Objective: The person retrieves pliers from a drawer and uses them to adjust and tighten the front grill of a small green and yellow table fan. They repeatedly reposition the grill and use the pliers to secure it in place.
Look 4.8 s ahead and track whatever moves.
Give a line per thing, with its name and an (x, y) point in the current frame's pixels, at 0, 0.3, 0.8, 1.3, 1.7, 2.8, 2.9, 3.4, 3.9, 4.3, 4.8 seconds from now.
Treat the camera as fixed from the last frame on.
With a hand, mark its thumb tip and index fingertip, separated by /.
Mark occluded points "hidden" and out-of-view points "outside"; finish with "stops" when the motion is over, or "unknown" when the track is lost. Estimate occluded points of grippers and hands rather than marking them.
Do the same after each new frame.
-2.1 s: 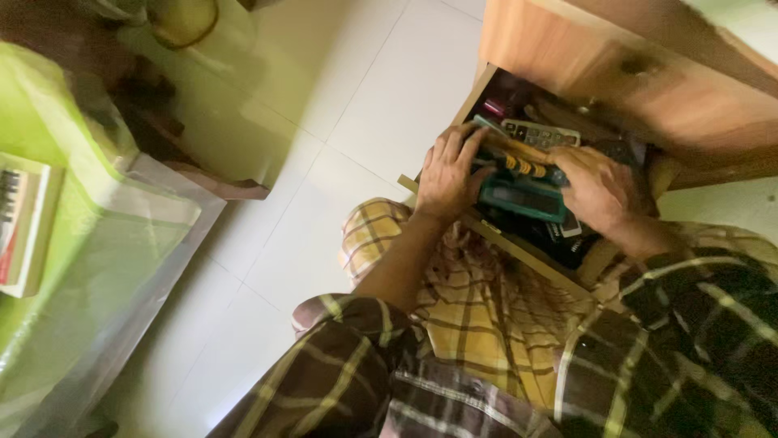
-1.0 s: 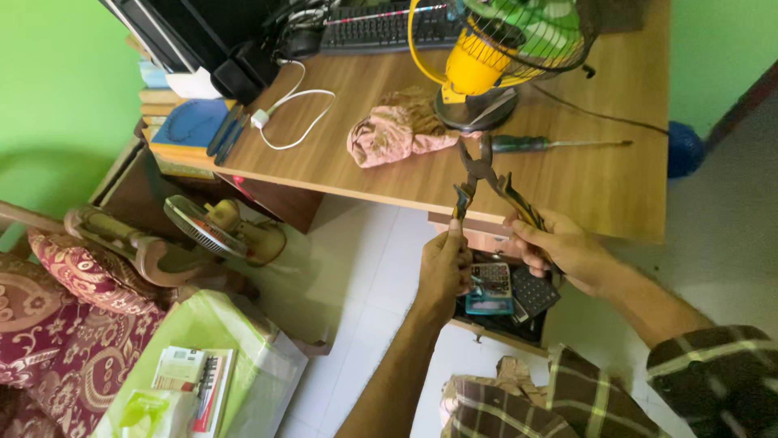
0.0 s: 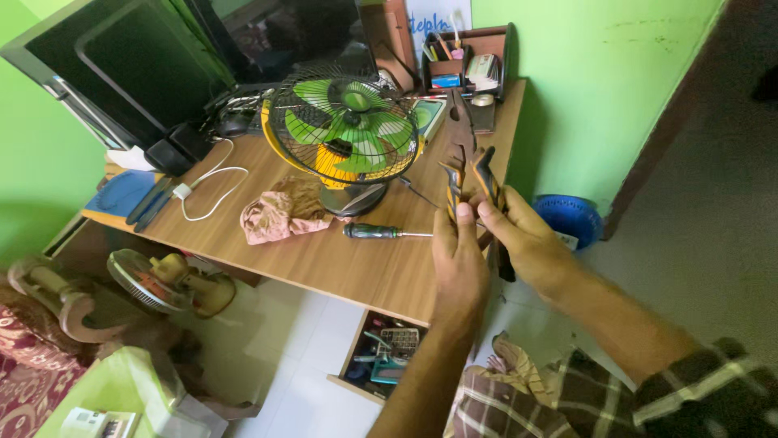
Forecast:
pliers with orange and black handles: (468, 164) (466, 144) (482, 157) (494, 139) (518, 134) (516, 181) (511, 187) (474, 216) (417, 219) (411, 217) (416, 210)
green and yellow table fan: (344, 140) (344, 140) (344, 140) (344, 140) (344, 140) (315, 129) (312, 130) (313, 126) (300, 131) (291, 132) (263, 143)
black wire front fan grill: (350, 119) (350, 119) (350, 119) (350, 119) (350, 119) (347, 104) (345, 101) (342, 96) (330, 102) (319, 103) (292, 114)
left hand: (459, 207)/(474, 200) (483, 185)/(483, 181) (470, 189)/(471, 178) (467, 166)/(475, 164) (315, 169)/(293, 184) (384, 130)/(356, 137) (399, 123)/(361, 137) (328, 153)/(344, 151) (346, 146)/(360, 146) (351, 156)/(358, 147) (366, 165)/(353, 140)
right hand: (485, 205)/(468, 200) (490, 183)/(476, 181) (545, 187)/(489, 161) (539, 151)/(492, 146) (548, 149)/(522, 155) (524, 208)/(509, 198) (520, 216)/(501, 199) (506, 258)/(494, 255) (434, 241)/(416, 222) (429, 241)/(409, 223) (429, 234)/(412, 211)

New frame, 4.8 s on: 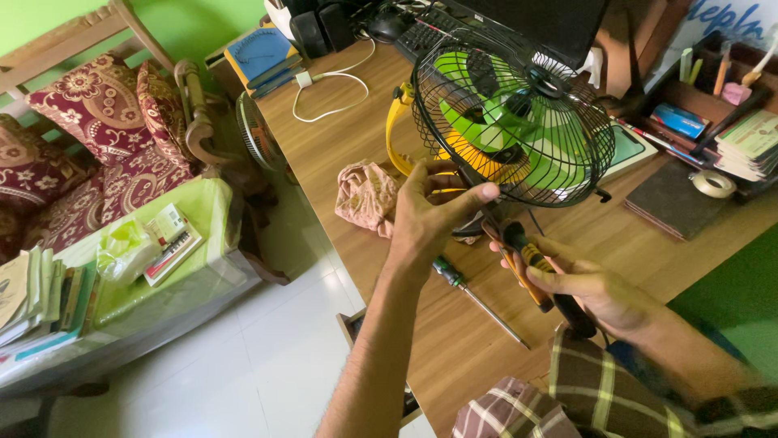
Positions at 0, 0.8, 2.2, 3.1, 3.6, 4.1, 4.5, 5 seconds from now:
pliers with orange and black handles: (511, 243) (510, 236) (514, 236) (507, 241) (505, 230) (505, 224) stops
left hand: (490, 187)/(457, 164) (483, 184)/(438, 164) (446, 178)/(452, 179) (455, 198)/(458, 191) (443, 183)/(449, 183) (464, 193)/(455, 181) (457, 191)/(452, 180) (456, 195)/(450, 186)
right hand: (531, 270)/(499, 245) (533, 265)/(498, 241) (541, 265)/(509, 246) (550, 271)/(524, 259) (547, 261)/(524, 253) (553, 243)/(514, 228) (557, 232)/(512, 223) (546, 236)/(496, 215)

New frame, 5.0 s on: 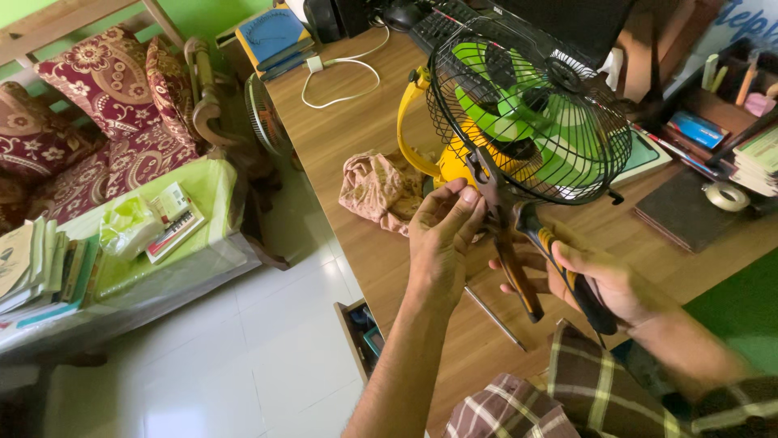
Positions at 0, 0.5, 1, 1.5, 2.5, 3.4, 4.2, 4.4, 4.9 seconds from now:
pliers with orange and black handles: (517, 224) (517, 227) (512, 245) (571, 217) (595, 180) (618, 108) (603, 100) (608, 100) (615, 92)
green and yellow table fan: (513, 124) (509, 134) (509, 134) (513, 134) (506, 137) (525, 143) (524, 136) stops
black wire front fan grill: (543, 100) (543, 108) (543, 108) (549, 109) (541, 118) (550, 122) stops
left hand: (468, 195)/(463, 184) (538, 220)/(498, 210) (527, 262)/(506, 227) (485, 174)/(478, 181) (462, 164)/(456, 186) (526, 146)/(414, 164) (534, 128)/(442, 170) (531, 120)/(442, 172) (515, 132)/(446, 170)
right hand: (560, 243)/(508, 218) (536, 261)/(551, 248) (537, 284)/(532, 275) (580, 265)/(568, 221) (587, 222)/(604, 210) (594, 112)/(587, 114) (583, 106)/(577, 108) (588, 100)/(582, 105) (589, 98)/(585, 101)

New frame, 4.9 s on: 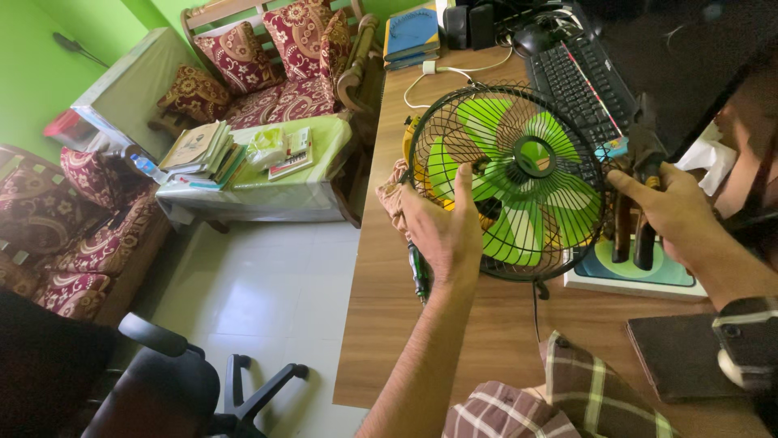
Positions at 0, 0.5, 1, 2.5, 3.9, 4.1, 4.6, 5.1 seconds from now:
pliers with orange and black handles: (642, 180) (633, 181) (611, 206) (536, 207) (576, 310) stops
green and yellow table fan: (501, 185) (496, 187) (474, 186) (460, 186) (466, 184) (467, 184) (462, 182) (467, 173)
black wire front fan grill: (519, 174) (515, 176) (486, 177) (473, 179) (470, 177) (472, 179) (479, 185) (484, 187)
left hand: (466, 171)/(414, 180) (457, 176)/(417, 177) (412, 168)/(403, 161) (411, 169)/(410, 159) (400, 166)/(400, 150) (406, 165)/(407, 153) (448, 173)/(436, 143) (464, 183)/(446, 135)
right hand: (616, 176)/(620, 178) (613, 174)/(615, 175) (588, 205)/(594, 207) (518, 233)/(562, 185) (575, 272)/(592, 260) (592, 186)/(601, 185) (402, 142)/(395, 118) (449, 127)/(436, 113)

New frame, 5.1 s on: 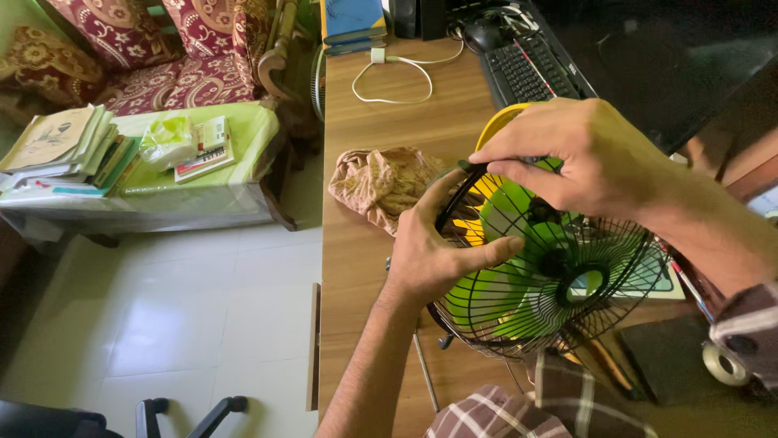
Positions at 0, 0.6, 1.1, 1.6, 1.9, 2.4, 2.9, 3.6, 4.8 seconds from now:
green and yellow table fan: (535, 243) (547, 247) (548, 245) (558, 252) (548, 251) (527, 239) (512, 230) (498, 221) (492, 222)
black wire front fan grill: (565, 268) (576, 287) (574, 290) (582, 295) (578, 290) (553, 260) (538, 247) (520, 226) (502, 214)
left hand: (517, 247)/(468, 170) (565, 285)/(495, 170) (570, 292)/(510, 183) (560, 299)/(516, 192) (547, 275)/(495, 178) (502, 227)/(459, 164) (433, 165)/(449, 172) (411, 158)/(422, 153) (381, 142)/(402, 153)
right hand: (494, 174)/(478, 155) (543, 205)/(523, 194) (530, 235)/(538, 218) (555, 204)/(549, 187) (528, 198)/(520, 184) (477, 161)/(476, 153) (453, 161)/(458, 152) (430, 119)/(444, 113) (551, 270)/(634, 230)

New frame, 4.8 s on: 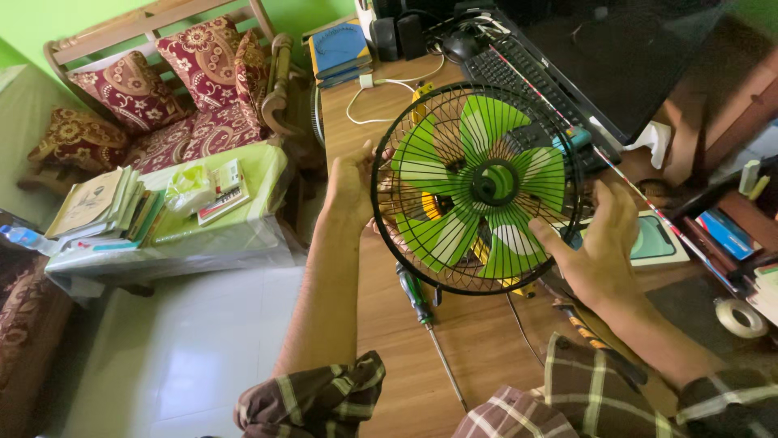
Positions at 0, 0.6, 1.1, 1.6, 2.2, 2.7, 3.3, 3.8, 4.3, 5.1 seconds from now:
left hand: (370, 142)/(389, 149) (436, 184)/(377, 167) (420, 197)/(386, 161) (416, 189)/(383, 149) (372, 176)/(371, 170) (384, 173)/(372, 162) (426, 198)/(384, 175) (417, 206)/(376, 176) (411, 209)/(361, 176) (400, 201)/(370, 181)
right hand: (535, 227)/(602, 179) (535, 232)/(585, 186) (537, 229)/(583, 181) (543, 225)/(575, 179) (542, 219)/(566, 164) (553, 210)/(586, 146) (580, 167)/(599, 131) (558, 199)/(570, 168) (554, 201)/(572, 168) (533, 162)/(552, 120)

